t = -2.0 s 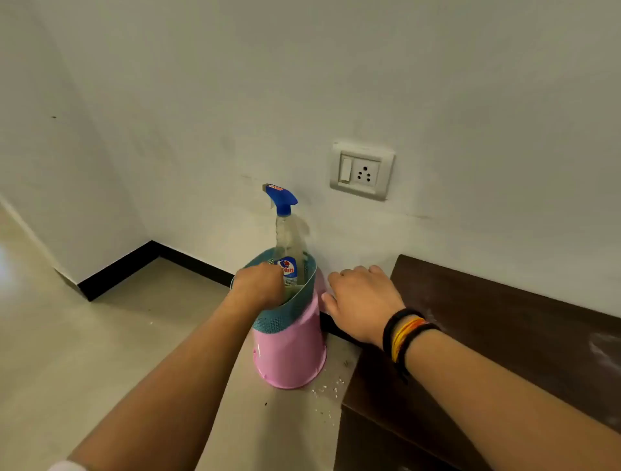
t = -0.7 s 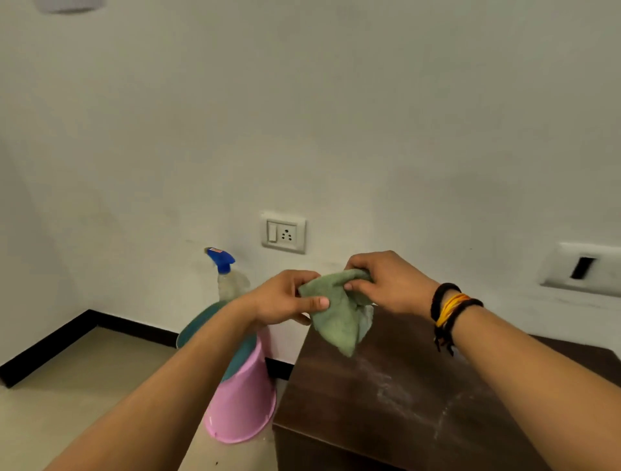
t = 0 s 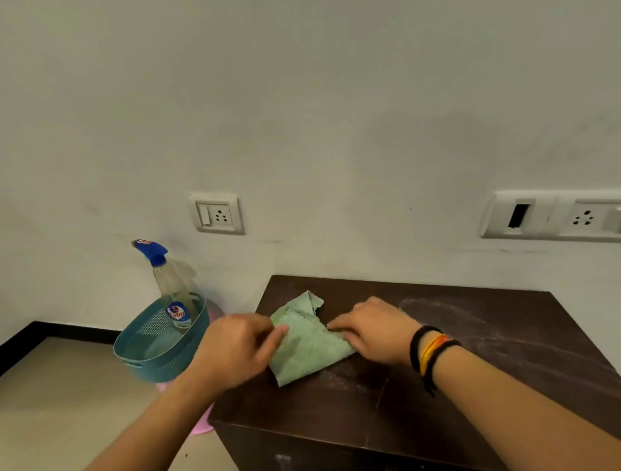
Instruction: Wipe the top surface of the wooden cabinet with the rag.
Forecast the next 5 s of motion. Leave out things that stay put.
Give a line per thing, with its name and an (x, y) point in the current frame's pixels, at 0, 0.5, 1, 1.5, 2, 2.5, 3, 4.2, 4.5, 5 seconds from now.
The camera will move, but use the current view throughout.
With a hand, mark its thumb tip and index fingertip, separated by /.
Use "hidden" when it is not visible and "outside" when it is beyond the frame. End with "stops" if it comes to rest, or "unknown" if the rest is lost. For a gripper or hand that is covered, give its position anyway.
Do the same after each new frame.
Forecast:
light green rag: (308, 341) (308, 343) (302, 346) (292, 310) (311, 334) (310, 294) (314, 362) (372, 342) (397, 355) (387, 358)
left hand: (289, 330)/(269, 345) (311, 352)/(297, 309) (310, 354)/(298, 320) (297, 314)/(282, 294) (320, 338)/(307, 313) (315, 299)/(306, 281) (326, 373)/(311, 343) (378, 355)/(367, 327) (406, 364)/(395, 332) (396, 375)/(379, 341)
right hand: (341, 329)/(326, 324) (348, 333)/(344, 307) (353, 336)/(347, 309) (351, 331)/(346, 304) (354, 341)/(348, 313) (348, 327)/(344, 301) (361, 343)/(357, 315) (423, 364)/(410, 329) (434, 368)/(419, 334) (438, 370)/(425, 337)

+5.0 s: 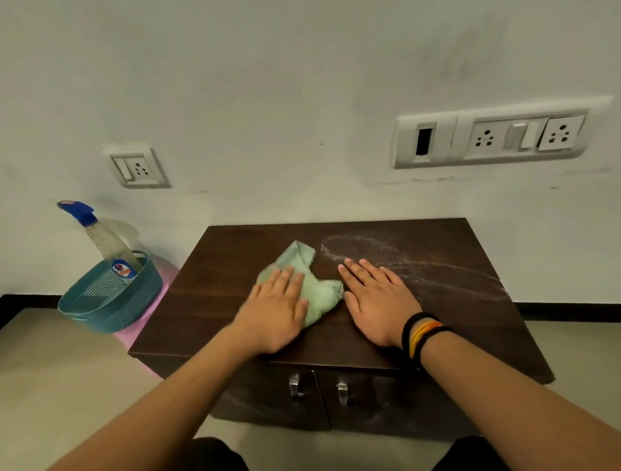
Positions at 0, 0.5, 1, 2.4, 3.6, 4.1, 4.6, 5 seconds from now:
light green rag: (304, 283) (314, 306) (307, 296) (330, 253) (374, 284) (452, 281) (457, 244) (501, 310)
left hand: (307, 295)/(300, 269) (301, 307)/(281, 293) (265, 334)/(272, 331) (344, 241)/(334, 221) (390, 265)/(375, 240) (474, 268)/(470, 237) (481, 231)/(459, 209) (530, 298)/(514, 258)
right hand: (346, 288)/(341, 261) (313, 259)/(310, 240) (358, 238)/(359, 240) (370, 271)/(374, 245) (435, 288)/(429, 262) (488, 258)/(472, 242) (548, 243)/(500, 232) (567, 262)/(516, 250)

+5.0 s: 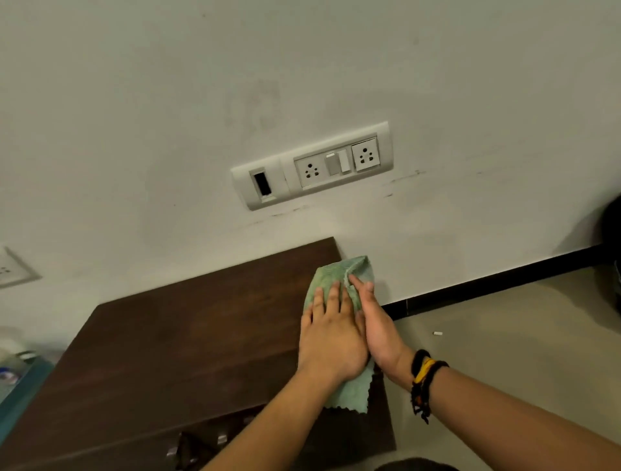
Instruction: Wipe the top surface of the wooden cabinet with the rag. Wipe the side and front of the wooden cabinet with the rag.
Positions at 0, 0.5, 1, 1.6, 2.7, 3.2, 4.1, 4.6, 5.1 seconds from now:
light green rag: (343, 330) (284, 349) (52, 428) outside outside outside outside outside outside
left hand: (360, 312)/(347, 278) (313, 393)/(302, 334) (43, 440)/(57, 400) outside outside outside outside outside/(167, 466) outside
right hand: (362, 277)/(342, 272) (265, 358)/(281, 318) (92, 446)/(120, 382) outside/(29, 445) outside outside outside stops

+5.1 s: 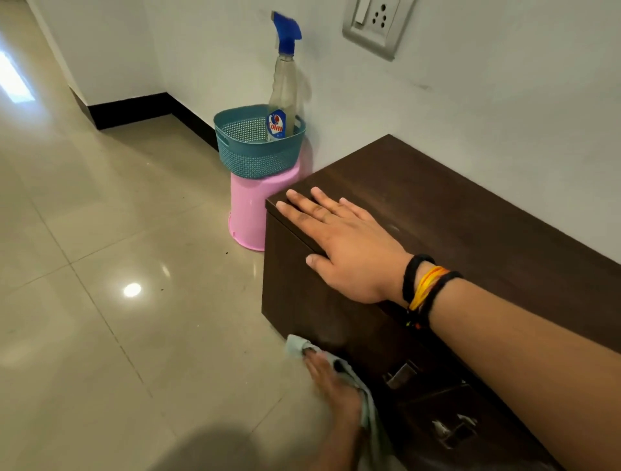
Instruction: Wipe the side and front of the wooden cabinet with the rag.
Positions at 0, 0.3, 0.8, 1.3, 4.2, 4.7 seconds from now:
light green rag: (353, 383) (339, 324) (366, 372) (461, 470) hidden hidden
left hand: (297, 285)/(268, 291) (313, 297)/(287, 281) (343, 348)/(321, 335) (387, 406)/(362, 396) unknown
right hand: (308, 254)/(281, 197) (307, 245)/(282, 194) (357, 278)/(329, 225) (453, 363)/(426, 302) outside/(573, 418) outside/(567, 409)

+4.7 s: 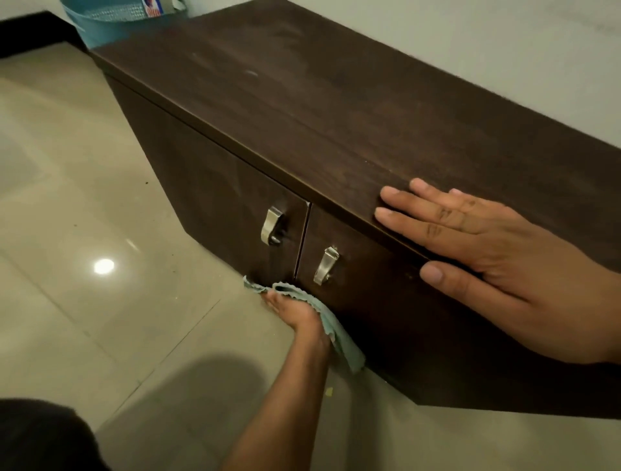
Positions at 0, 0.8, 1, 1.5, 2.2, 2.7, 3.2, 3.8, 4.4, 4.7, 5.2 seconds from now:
light green rag: hidden (235, 227) (251, 235) (271, 228) (268, 233) (271, 246) (277, 245) (312, 276) (311, 280) (328, 278) (324, 280)
right hand: (423, 254)/(400, 205) (313, 217)/(277, 147) (287, 194)/(267, 178) (294, 212)/(290, 211) (282, 215)/(281, 207) (293, 225)/(287, 212) (297, 223)/(280, 204) (360, 275)/(337, 238) (364, 281)/(338, 236) (365, 281)/(332, 238) (359, 278)/(337, 233)

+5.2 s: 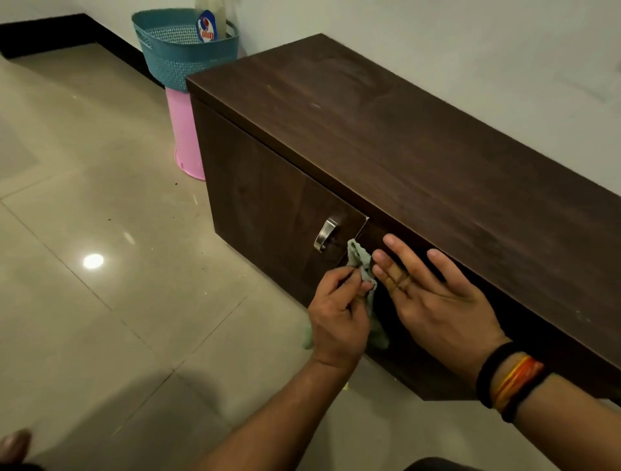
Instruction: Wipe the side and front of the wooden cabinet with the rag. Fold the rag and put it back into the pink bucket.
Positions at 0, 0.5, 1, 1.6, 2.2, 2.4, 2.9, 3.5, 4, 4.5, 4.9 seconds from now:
light green rag: (367, 291) (365, 306) (365, 311) (366, 268) (442, 65) outside (602, 61) outside hidden hidden outside
left hand: (358, 279)/(360, 266) (360, 289)/(359, 293) (372, 289)/(370, 284) (372, 204)/(378, 203) outside unknown
right hand: (407, 290)/(384, 253) (408, 299)/(384, 261) (412, 299)/(390, 261) (380, 292)/(354, 278) unknown

